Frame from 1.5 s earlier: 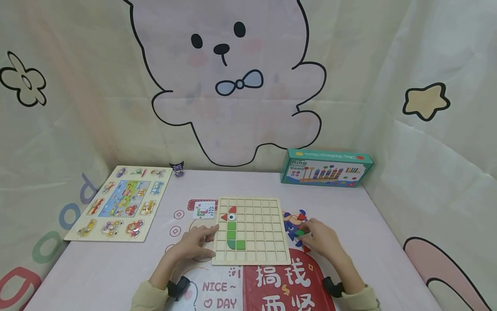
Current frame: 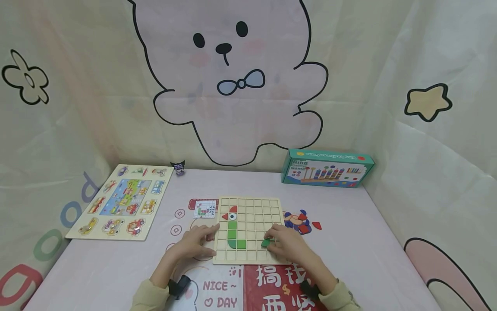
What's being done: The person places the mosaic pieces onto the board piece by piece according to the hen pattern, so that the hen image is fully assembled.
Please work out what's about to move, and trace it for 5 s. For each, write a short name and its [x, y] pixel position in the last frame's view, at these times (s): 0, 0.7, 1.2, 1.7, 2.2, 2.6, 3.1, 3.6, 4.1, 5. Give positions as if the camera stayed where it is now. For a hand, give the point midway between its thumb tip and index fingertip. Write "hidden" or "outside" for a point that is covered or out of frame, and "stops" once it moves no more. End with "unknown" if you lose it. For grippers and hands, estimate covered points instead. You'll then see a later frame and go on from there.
green quarter-circle mosaic piece: [266, 244] [257, 247] [257, 246] [255, 245] [254, 245] stops
right hand: [270, 246] [260, 248] [262, 247] [257, 250] [256, 247] [254, 245] [252, 243] [252, 244] [265, 238] [296, 223]

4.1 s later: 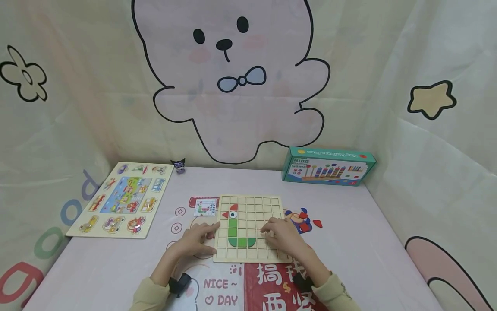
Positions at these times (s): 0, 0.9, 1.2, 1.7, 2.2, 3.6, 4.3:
red quarter-circle mosaic piece: [303, 216] [303, 216] [303, 216] [304, 215] [303, 214] [275, 218] [263, 223]
right hand: [266, 236] [297, 221] [304, 219] [305, 218] [306, 217] [278, 221] [266, 226]

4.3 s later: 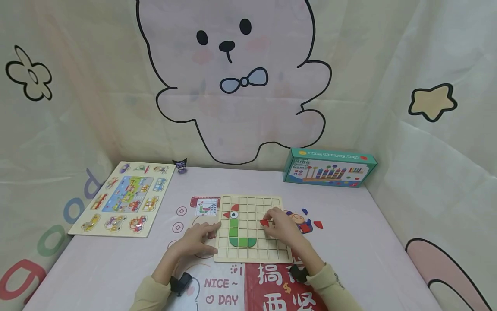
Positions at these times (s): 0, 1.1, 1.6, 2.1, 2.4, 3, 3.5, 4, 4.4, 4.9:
red quarter-circle mosaic piece: [264, 223] [248, 228] [247, 230] [246, 230] stops
right hand: [267, 226] [249, 232] [249, 231] [249, 231] [248, 232] [244, 234] [249, 233] [261, 231] [274, 231] [294, 230]

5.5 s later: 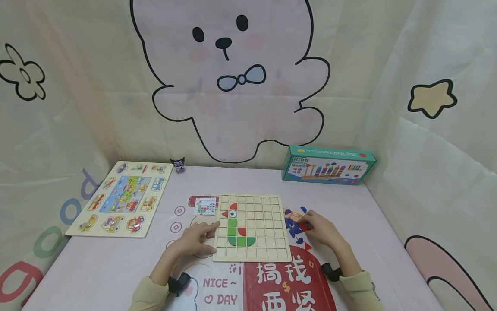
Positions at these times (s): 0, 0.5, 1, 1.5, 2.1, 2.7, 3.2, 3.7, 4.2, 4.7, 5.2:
red square mosaic piece: [304, 226] [302, 227] [295, 225] [281, 226] [264, 229] [253, 231] stops
right hand: [305, 229] [305, 229] [299, 228] [283, 228] [265, 231] [253, 233] [252, 233] [255, 231] [268, 227] [288, 226] [309, 224]

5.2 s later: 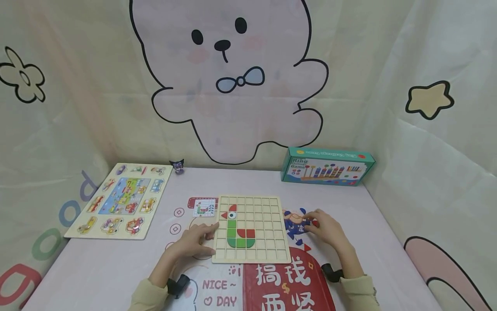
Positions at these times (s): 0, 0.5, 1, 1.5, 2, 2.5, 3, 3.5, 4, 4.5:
red quarter-circle mosaic piece: [316, 224] [316, 223] [316, 223] [316, 222] [304, 221] [289, 225] [274, 235] [264, 235] [260, 232] [259, 233]
right hand: [308, 225] [320, 225] [322, 227] [321, 224] [309, 223] [293, 228] [278, 236] [267, 236] [262, 232] [264, 233]

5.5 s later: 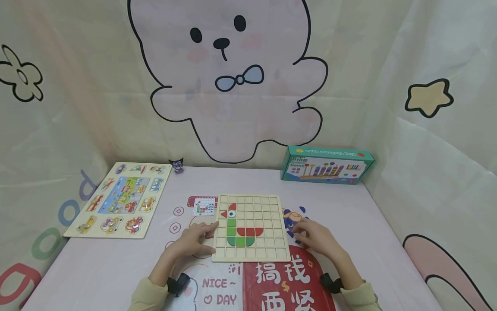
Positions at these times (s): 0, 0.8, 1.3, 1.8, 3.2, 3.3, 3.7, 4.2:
red triangle mosaic piece: [306, 247] [307, 246] [307, 247] [301, 245] [259, 248] [256, 248] [246, 250] [241, 254]
right hand: [297, 237] [310, 248] [311, 249] [305, 247] [262, 249] [259, 250] [250, 252] [243, 256]

